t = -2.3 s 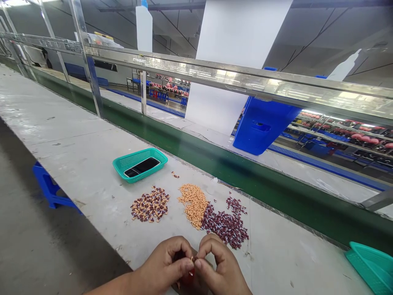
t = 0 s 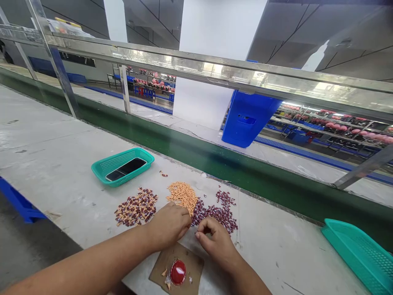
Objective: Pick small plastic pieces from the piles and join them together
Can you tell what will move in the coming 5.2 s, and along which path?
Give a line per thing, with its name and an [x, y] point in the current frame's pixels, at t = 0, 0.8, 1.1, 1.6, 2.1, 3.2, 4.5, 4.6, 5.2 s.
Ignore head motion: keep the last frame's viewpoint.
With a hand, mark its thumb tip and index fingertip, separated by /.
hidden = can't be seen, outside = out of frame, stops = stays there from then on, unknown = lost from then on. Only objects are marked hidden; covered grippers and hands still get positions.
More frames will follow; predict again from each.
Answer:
small orange plastic piece: hidden hidden [188, 241] [184, 248] [174, 244] [184, 249] [183, 254] [184, 255] hidden
small purple plastic piece: hidden [194, 256] [192, 259] [186, 267] hidden [187, 250] [186, 254] [186, 255] hidden
left hand: [187, 226]/[188, 229] [188, 242]/[191, 243] [190, 242]/[186, 245] [185, 253]/[184, 252] [176, 244]/[171, 247] [187, 250]/[183, 253] [184, 256]/[180, 261] [185, 257]/[180, 261] [152, 220]/[152, 228]
right hand: [199, 233]/[199, 237] [194, 259]/[198, 255] [194, 265]/[196, 259] [189, 267]/[186, 266] [189, 268]/[184, 274] [191, 251]/[191, 257] [186, 256]/[189, 263] [186, 256]/[189, 263] [208, 227]/[205, 229]

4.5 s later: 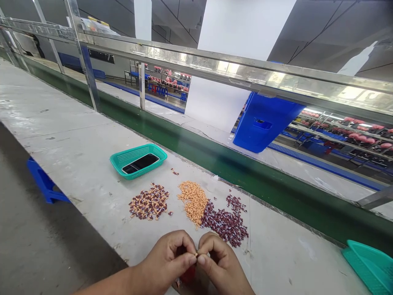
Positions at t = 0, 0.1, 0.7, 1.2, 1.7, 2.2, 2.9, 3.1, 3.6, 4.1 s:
small orange plastic piece: hidden hidden hidden hidden hidden hidden [212, 231] [210, 236] [186, 225] [191, 249]
small purple plastic piece: hidden hidden hidden hidden [214, 226] [218, 227] [217, 233] [214, 236] [191, 267] [199, 252]
left hand: [198, 257]/[192, 261] [198, 259]/[192, 262] [163, 216]/[163, 224] [187, 223]/[189, 226] [195, 225]/[195, 228] [197, 227]/[199, 230] [216, 233]/[211, 238] [215, 242]/[209, 237] [190, 229]/[185, 230] [195, 250]/[190, 255]
right hand: [199, 257]/[201, 264] [199, 258]/[201, 265] [218, 231]/[214, 232] [215, 231]/[209, 231] [214, 226]/[212, 230] [218, 224]/[217, 228] [219, 230]/[218, 237] [218, 232]/[216, 238] [198, 267]/[192, 273] [202, 254]/[201, 259]

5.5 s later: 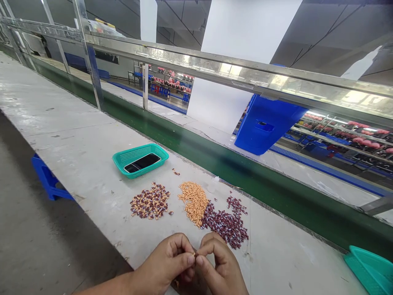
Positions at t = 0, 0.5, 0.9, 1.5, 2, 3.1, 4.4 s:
left hand: [199, 255]/[189, 260] [200, 256]/[192, 259] [201, 253]/[192, 259] [201, 251]/[193, 256] [160, 208]/[163, 209] [201, 229]/[198, 230] [203, 241]/[201, 239]
right hand: [198, 257]/[199, 264] [200, 256]/[202, 262] [200, 255]/[202, 263] [200, 254]/[199, 256] [223, 234]/[218, 235] [217, 237]/[212, 237] [204, 251]/[206, 252]

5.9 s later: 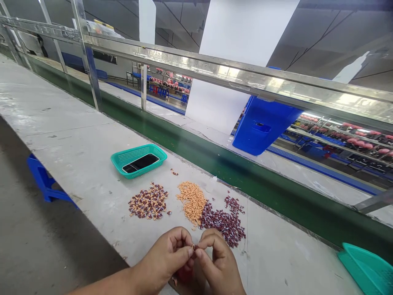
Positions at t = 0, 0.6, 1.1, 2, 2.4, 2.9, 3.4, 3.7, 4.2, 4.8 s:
small orange plastic piece: [193, 247] [193, 252] [186, 238] hidden hidden hidden hidden hidden hidden hidden
small purple plastic piece: [196, 247] [195, 251] [188, 238] hidden hidden hidden hidden hidden hidden hidden
small orange plastic piece: hidden hidden hidden hidden [208, 232] [183, 222] [167, 234] [169, 238] [180, 248] [185, 258]
small purple plastic piece: hidden hidden hidden [213, 227] [213, 233] [204, 240] [200, 246] [194, 253] [191, 256] [188, 257]
left hand: [200, 248]/[190, 250] [198, 252]/[189, 256] [187, 240]/[183, 245] [195, 229]/[196, 233] [211, 236]/[210, 239] [186, 223]/[181, 228] [171, 232]/[166, 241] [173, 237]/[168, 245] [184, 250]/[179, 258] [189, 258]/[185, 265]
right hand: [198, 248]/[199, 255] [198, 253]/[199, 258] [214, 231]/[211, 223] [213, 228]/[211, 232] [213, 231]/[213, 236] [201, 240]/[200, 239] [201, 247]/[195, 246] [198, 254]/[192, 256] [193, 257]/[191, 262] [190, 258]/[191, 263]

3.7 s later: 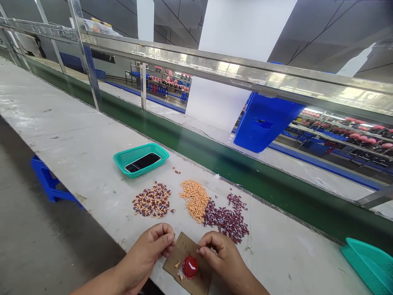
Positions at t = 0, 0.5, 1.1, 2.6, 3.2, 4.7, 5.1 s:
small orange plastic piece: [174, 235] [185, 245] [191, 254] hidden hidden hidden hidden
small orange plastic piece: hidden hidden hidden hidden hidden [204, 238] [190, 235]
small purple plastic piece: hidden hidden hidden hidden hidden [208, 239] [203, 248]
left hand: [178, 234]/[173, 242] [190, 247]/[185, 254] [194, 254]/[191, 261] [200, 221]/[197, 223] [191, 223]/[190, 225] [205, 245]/[206, 242] [191, 244]/[190, 240]
right hand: [202, 250]/[197, 252] [198, 253]/[196, 258] [195, 255]/[196, 259] [212, 229]/[205, 229] [204, 230]/[201, 230] [211, 241]/[207, 237] [205, 248]/[202, 249]

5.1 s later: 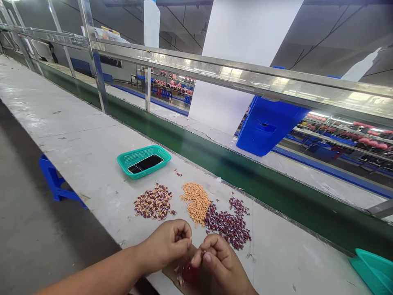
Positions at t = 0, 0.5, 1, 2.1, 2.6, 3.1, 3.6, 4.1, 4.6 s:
small orange plastic piece: [190, 238] [183, 240] [193, 257] [194, 251] [196, 253] hidden hidden hidden hidden
small purple plastic piece: hidden hidden hidden hidden hidden hidden hidden [215, 232] [213, 243]
left hand: [191, 248]/[190, 244] [187, 242]/[183, 246] [197, 258]/[193, 263] [195, 252]/[193, 261] [193, 254]/[194, 263] [167, 218]/[169, 223] [195, 225]/[196, 229] [198, 226]/[202, 231] [212, 241]/[206, 241]
right hand: [206, 253]/[202, 254] [201, 269]/[194, 275] [199, 255]/[200, 259] [198, 255]/[197, 258] [200, 258]/[198, 259] [219, 228]/[216, 225] [210, 231]/[208, 233] [214, 229]/[214, 233] [216, 243]/[214, 244]

